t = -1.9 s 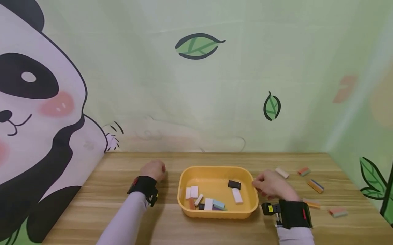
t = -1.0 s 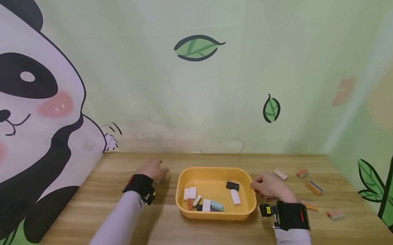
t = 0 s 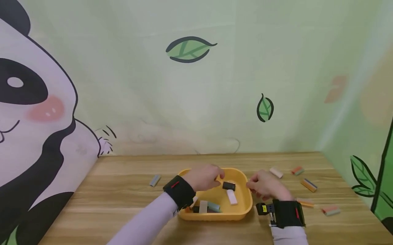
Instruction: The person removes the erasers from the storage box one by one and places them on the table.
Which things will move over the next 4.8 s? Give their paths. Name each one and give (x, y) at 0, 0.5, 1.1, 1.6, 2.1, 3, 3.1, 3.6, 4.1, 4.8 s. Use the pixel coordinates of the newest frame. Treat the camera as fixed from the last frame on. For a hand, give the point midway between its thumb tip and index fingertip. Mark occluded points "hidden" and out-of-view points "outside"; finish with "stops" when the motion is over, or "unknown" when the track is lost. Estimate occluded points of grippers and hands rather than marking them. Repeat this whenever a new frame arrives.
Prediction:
black eraser: (229, 186) (233, 188) hidden hidden hidden (227, 179) (222, 172) (152, 159) (128, 176) (127, 184)
left hand: (217, 176) (230, 182) (229, 184) (229, 185) (225, 185) (221, 178) (216, 173) (157, 161) (134, 174) (133, 182)

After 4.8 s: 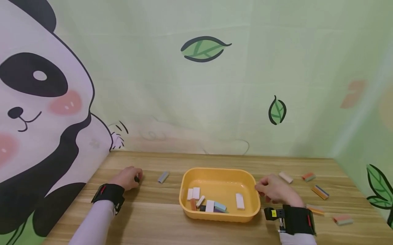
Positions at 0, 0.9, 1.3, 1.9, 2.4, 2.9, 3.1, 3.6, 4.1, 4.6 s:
white eraser: (240, 201) (240, 201) (240, 201) (240, 201) hidden hidden hidden hidden hidden (216, 173)
left hand: (142, 177) (163, 158) (184, 165) (218, 187) (239, 198) (238, 198) (237, 197) (235, 196) (236, 190) (216, 173)

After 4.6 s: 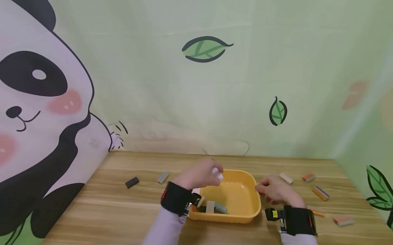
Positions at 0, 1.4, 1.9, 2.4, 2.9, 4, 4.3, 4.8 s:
white eraser: (217, 174) (158, 190) (159, 190) (155, 191) stops
left hand: (217, 174) (161, 185) (161, 186) (165, 175) (201, 177) (212, 197) stops

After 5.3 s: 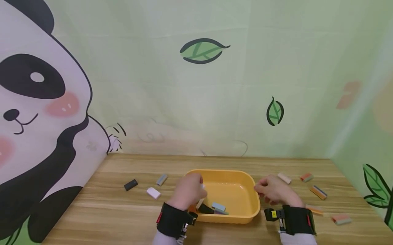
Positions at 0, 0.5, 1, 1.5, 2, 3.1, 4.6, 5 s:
white eraser: (203, 186) (168, 181) (141, 190) (137, 199) hidden (136, 202) stops
left hand: (199, 185) (169, 178) (145, 186) (141, 191) (143, 193) (196, 174) (222, 202) (219, 201)

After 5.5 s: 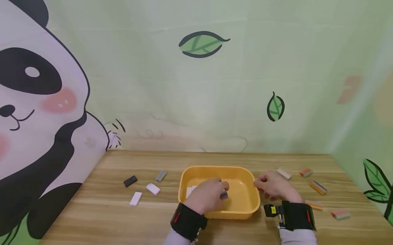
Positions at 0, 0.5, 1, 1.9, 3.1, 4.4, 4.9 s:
purple and green eraser: (223, 196) (198, 182) (168, 184) (171, 193) hidden (168, 198) (168, 198)
left hand: (222, 188) (199, 178) (172, 180) (172, 188) (179, 178) (220, 187) (220, 189)

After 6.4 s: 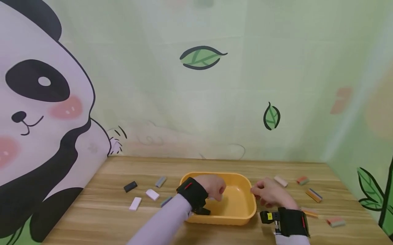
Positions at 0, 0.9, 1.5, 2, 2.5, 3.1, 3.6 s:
light blue eraser: hidden (206, 179) (169, 168) (153, 172) (154, 180) (150, 181) (150, 181)
left hand: (214, 191) (204, 178) (169, 166) (154, 170) (155, 175) (160, 166) (200, 179)

